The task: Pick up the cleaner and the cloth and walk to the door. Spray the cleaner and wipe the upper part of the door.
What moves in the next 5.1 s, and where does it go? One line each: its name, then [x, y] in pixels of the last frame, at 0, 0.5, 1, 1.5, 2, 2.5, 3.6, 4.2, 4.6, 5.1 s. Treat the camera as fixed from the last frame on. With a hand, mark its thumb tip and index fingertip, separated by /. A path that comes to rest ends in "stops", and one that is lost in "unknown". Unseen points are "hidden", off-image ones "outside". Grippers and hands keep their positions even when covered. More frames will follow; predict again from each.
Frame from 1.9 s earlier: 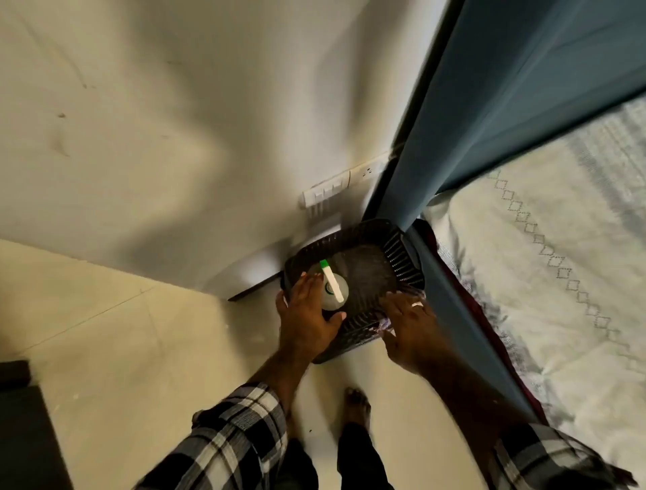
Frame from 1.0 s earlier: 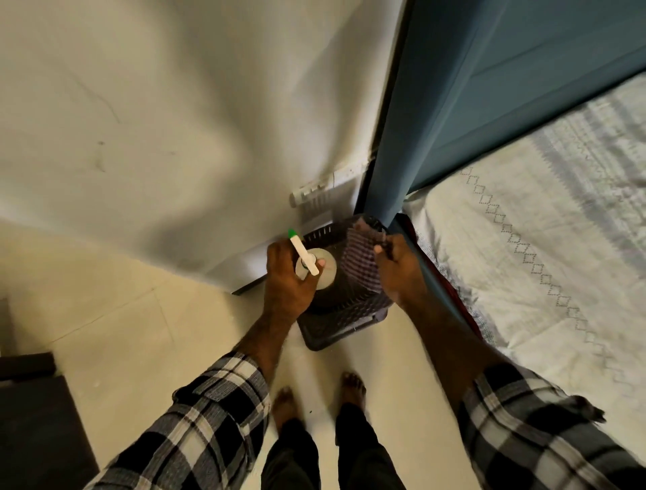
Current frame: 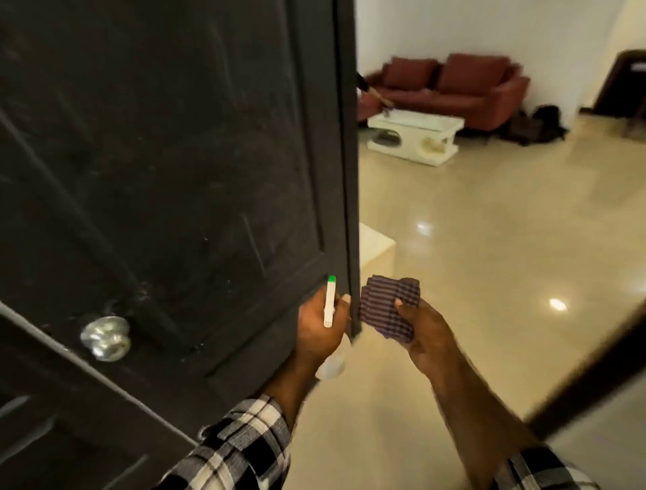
white spray bottle with green nozzle: [332, 338] [251, 157] outside outside outside outside outside outside outside outside
purple checkered cloth: [389, 306] [319, 102] outside outside outside outside outside outside outside outside
left hand: [347, 293]/[343, 303] [248, 88]/[235, 92] outside outside outside outside outside outside outside outside
right hand: [392, 303]/[394, 295] [316, 93]/[316, 87] outside outside outside outside outside outside outside outside

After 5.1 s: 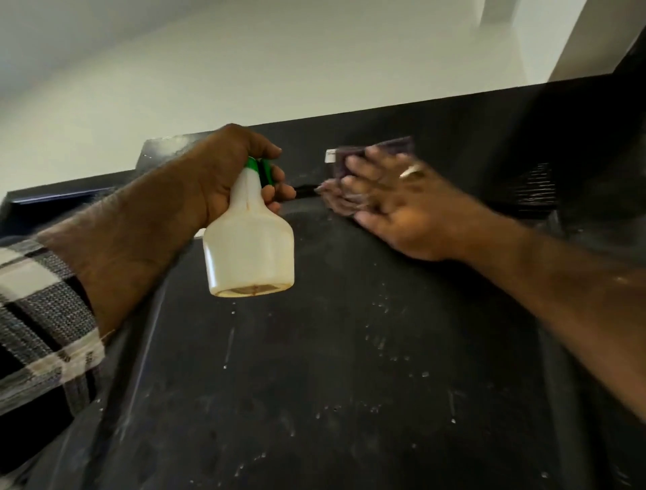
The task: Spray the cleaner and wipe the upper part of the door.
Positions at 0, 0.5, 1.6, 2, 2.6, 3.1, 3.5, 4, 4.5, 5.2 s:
white spray bottle with green nozzle: [248, 232] [184, 241] [89, 242] [58, 241] [41, 242] [22, 247] [32, 261] [31, 288] [55, 286] [83, 295]
purple checkered cloth: [363, 177] [299, 182] [199, 196] [158, 164] [110, 187] [119, 160] [185, 134] [161, 174] [213, 216] [241, 202]
left hand: [281, 162]/[281, 176] [219, 176]/[220, 192] [112, 181]/[115, 190] [76, 185]/[82, 193] [50, 188]/[62, 196] [40, 194]/[44, 203] [53, 208]/[55, 219] [56, 229]/[65, 238] [80, 228]/[86, 239] [117, 239]/[111, 250]
right hand: [353, 211]/[345, 168] [286, 217]/[286, 174] [188, 228]/[180, 185] [135, 186]/[151, 150] [95, 211]/[99, 177] [102, 181]/[112, 151] [158, 155]/[183, 125] [130, 199]/[166, 167] [210, 231]/[230, 225] [237, 194]/[262, 208]

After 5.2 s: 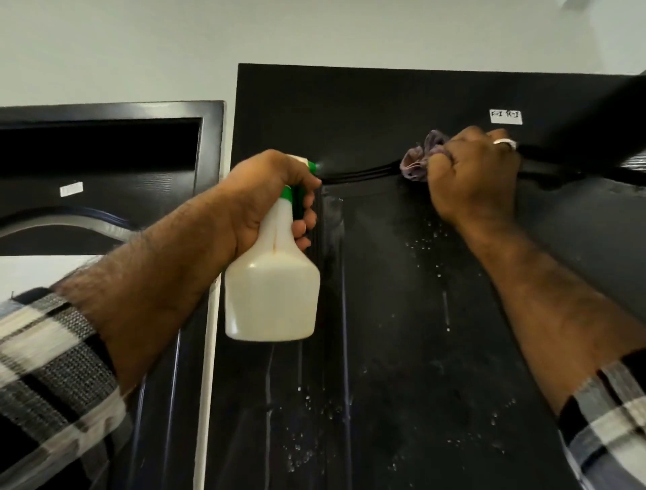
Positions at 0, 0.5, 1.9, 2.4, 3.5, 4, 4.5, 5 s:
white spray bottle with green nozzle: [273, 267] [293, 265] [552, 246] [607, 253] outside [639, 337] outside [590, 348]
purple checkered cloth: [426, 159] [504, 152] [592, 170] outside outside outside outside [634, 268]
left hand: [319, 194]/[313, 208] [338, 193]/[335, 205] [606, 176]/[580, 178] outside outside outside outside [608, 255]/[609, 268]
right hand: [441, 149]/[447, 167] [518, 158]/[518, 165] [606, 196]/[591, 180] outside outside outside outside [616, 319]/[611, 257]

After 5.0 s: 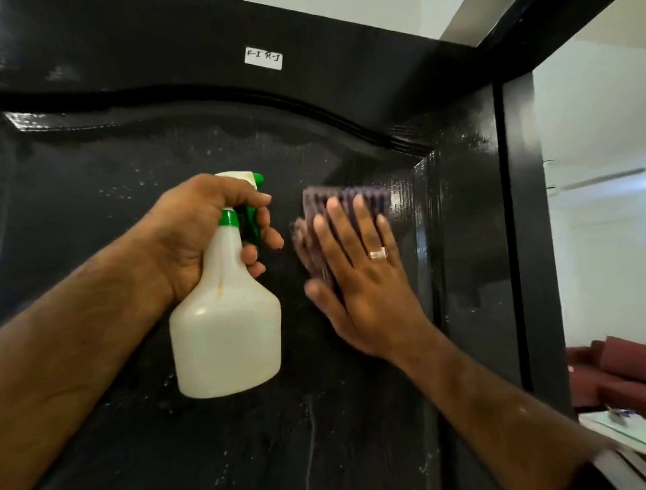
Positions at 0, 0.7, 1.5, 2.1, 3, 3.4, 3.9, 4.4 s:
white spray bottle with green nozzle: [225, 303] [110, 295] [51, 287] outside outside outside outside outside
purple checkered cloth: [340, 227] [330, 226] [231, 129] [116, 174] [128, 120] outside outside outside
left hand: [271, 207]/[271, 221] [175, 202]/[173, 217] [115, 192]/[117, 208] [18, 188]/[19, 203] outside outside outside outside
right hand: [314, 278]/[327, 216] [311, 267]/[319, 214] [196, 168]/[217, 113] [98, 238]/[95, 173] [76, 152]/[124, 105] outside outside outside

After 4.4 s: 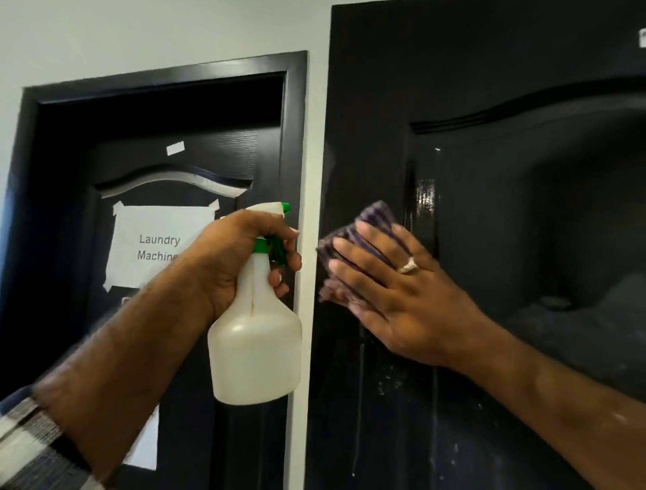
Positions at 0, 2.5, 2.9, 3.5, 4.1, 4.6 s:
white spray bottle with green nozzle: [254, 319] hidden hidden outside outside outside
purple checkered cloth: [360, 253] hidden hidden outside outside outside

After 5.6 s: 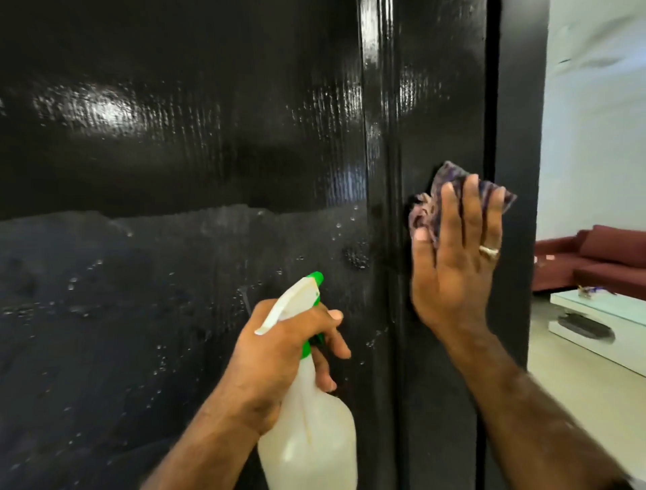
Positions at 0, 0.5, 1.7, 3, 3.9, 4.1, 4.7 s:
white spray bottle with green nozzle: [305, 409] [303, 406] [235, 413] [79, 479] outside outside outside
purple checkered cloth: [457, 202] [458, 201] [357, 279] [217, 298] [128, 258] [191, 288] [69, 251]
left hand: [341, 316]/[318, 302] [334, 315]/[321, 307] [277, 318]/[265, 315] [116, 358]/[116, 359] outside/[7, 394] outside outside
right hand: [427, 224]/[455, 185] [423, 225]/[451, 184] [348, 309]/[345, 265] [217, 343]/[196, 294] [118, 311]/[99, 255] [177, 325]/[162, 276] [45, 285]/[62, 230]

